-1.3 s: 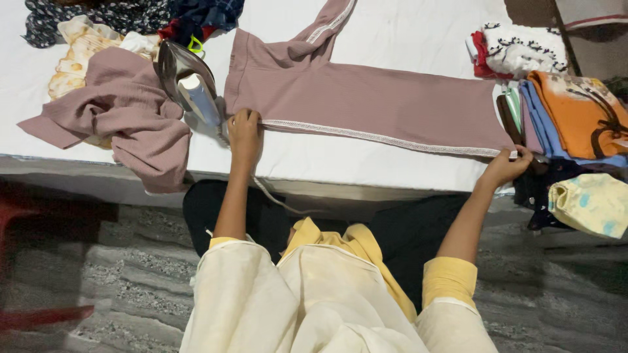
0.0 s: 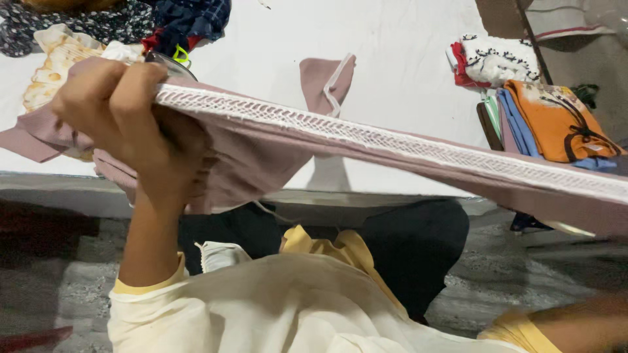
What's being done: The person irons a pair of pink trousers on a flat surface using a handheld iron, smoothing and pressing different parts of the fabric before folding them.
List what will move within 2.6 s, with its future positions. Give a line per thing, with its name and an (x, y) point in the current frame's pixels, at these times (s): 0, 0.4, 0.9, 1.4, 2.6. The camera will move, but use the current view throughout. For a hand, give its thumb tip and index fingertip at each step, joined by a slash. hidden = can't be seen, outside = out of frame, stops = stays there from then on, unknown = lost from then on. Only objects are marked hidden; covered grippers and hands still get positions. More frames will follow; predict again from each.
pink trousers with white lace trim: (304, 142) (300, 207) (345, 122) (326, 99) (320, 100)
left hand: (165, 87)/(153, 69) (106, 46)/(104, 25) (241, 69)/(234, 62) (234, 66)/(232, 61) (236, 78)/(234, 74)
right hand: outside (606, 138)/outside (540, 102)/(587, 95) (461, 70)/(479, 40) (333, 159)/(331, 157)

